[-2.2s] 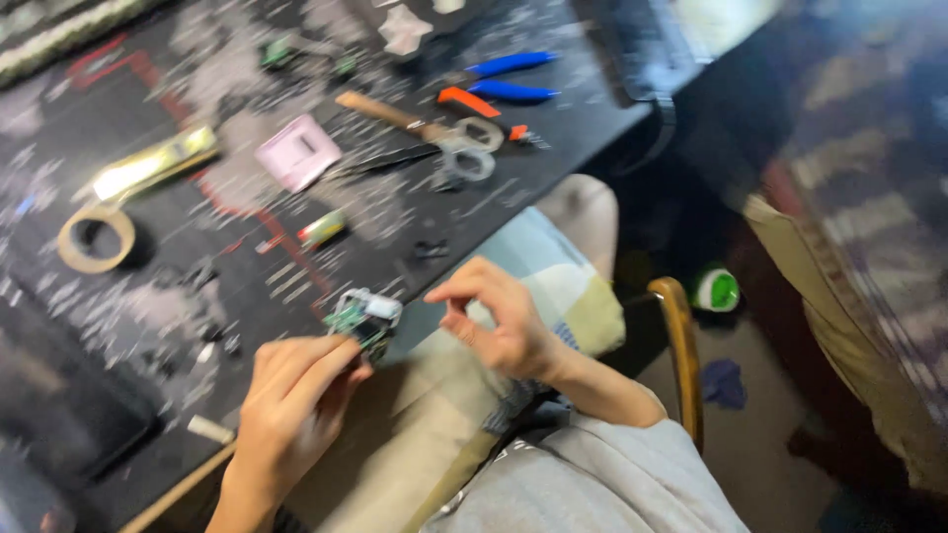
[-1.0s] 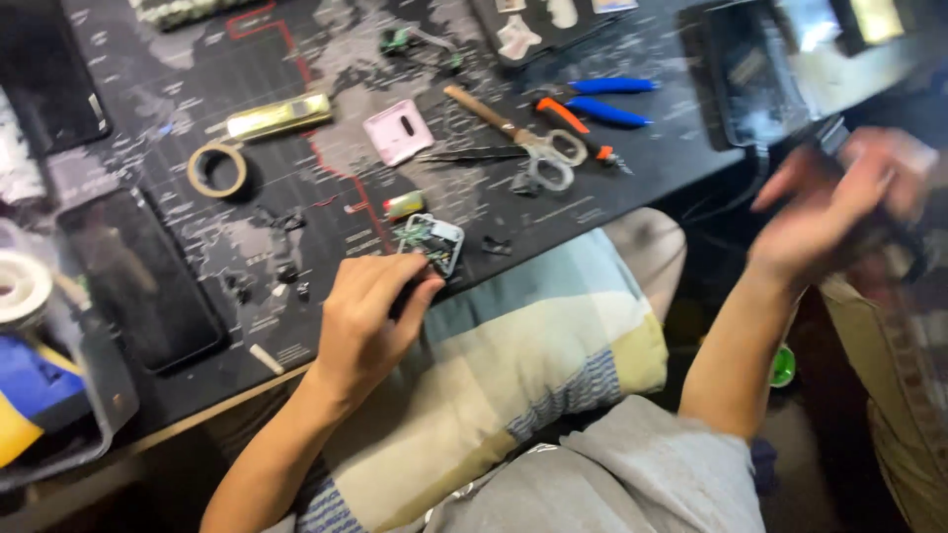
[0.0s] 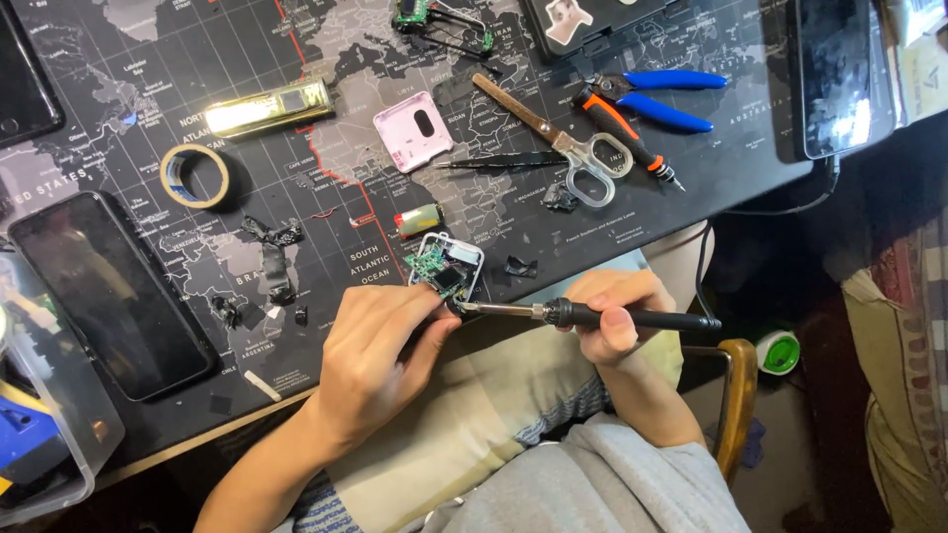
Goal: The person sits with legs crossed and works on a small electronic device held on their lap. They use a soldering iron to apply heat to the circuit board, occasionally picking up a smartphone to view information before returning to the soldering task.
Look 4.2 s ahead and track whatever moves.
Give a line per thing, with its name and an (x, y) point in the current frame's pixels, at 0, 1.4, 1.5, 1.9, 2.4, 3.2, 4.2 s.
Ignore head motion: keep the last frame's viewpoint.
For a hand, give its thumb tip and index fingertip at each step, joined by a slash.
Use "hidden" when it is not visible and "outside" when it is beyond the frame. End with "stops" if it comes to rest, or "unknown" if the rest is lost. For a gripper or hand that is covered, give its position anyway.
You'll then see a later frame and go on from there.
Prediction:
black soldering iron: (590, 315) (596, 318) (610, 316) (624, 319) (633, 313) (634, 300) (578, 312)
silver battery with red end and black tape: hidden hidden hidden (447, 345) (256, 291) (315, 186) (302, 182)
small battery with yellow tape: (419, 219) (419, 219) (419, 219) (419, 219) (419, 219) (419, 219) (496, 368)
left hand: (450, 311)/(442, 297) (453, 316)/(443, 303) (452, 325)/(443, 306) (436, 354)/(436, 329) (240, 308)/(237, 279) (352, 215)/(352, 184) (478, 377)/(498, 355)
right hand: (615, 303)/(600, 308) (622, 305)/(607, 309) (636, 301)/(622, 304) (659, 310)/(639, 307) (672, 312)/(648, 304) (683, 302)/(655, 295) (527, 368)/(573, 346)

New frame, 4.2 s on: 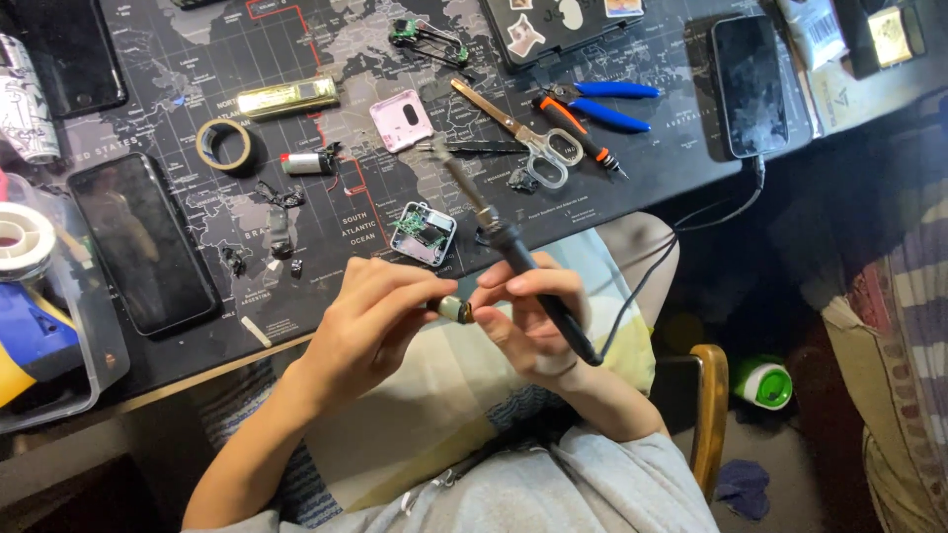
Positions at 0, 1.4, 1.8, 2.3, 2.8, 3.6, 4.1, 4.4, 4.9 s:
black soldering iron: (521, 259) (573, 264) (569, 264) (575, 251) (571, 252) (570, 250) (573, 242) (574, 236) (603, 218)
small battery with yellow tape: (452, 308) (422, 274) (428, 269) (431, 270) (433, 275) (442, 269) (444, 263) stops
left hand: (434, 307)/(452, 290) (414, 276)/(419, 258) (425, 271)/(421, 256) (415, 268)/(419, 249) (415, 269)/(420, 253) (437, 267)/(430, 255) (442, 262)/(432, 252) (450, 261)/(438, 250) (452, 256)/(439, 249)
right hand: (479, 310)/(516, 286) (607, 281)/(598, 264) (597, 269)/(592, 258) (604, 244)/(597, 241) (592, 242)/(591, 242) (593, 246)/(590, 241) (593, 234)/(589, 232) (594, 228)/(589, 225) (621, 202)/(620, 209)

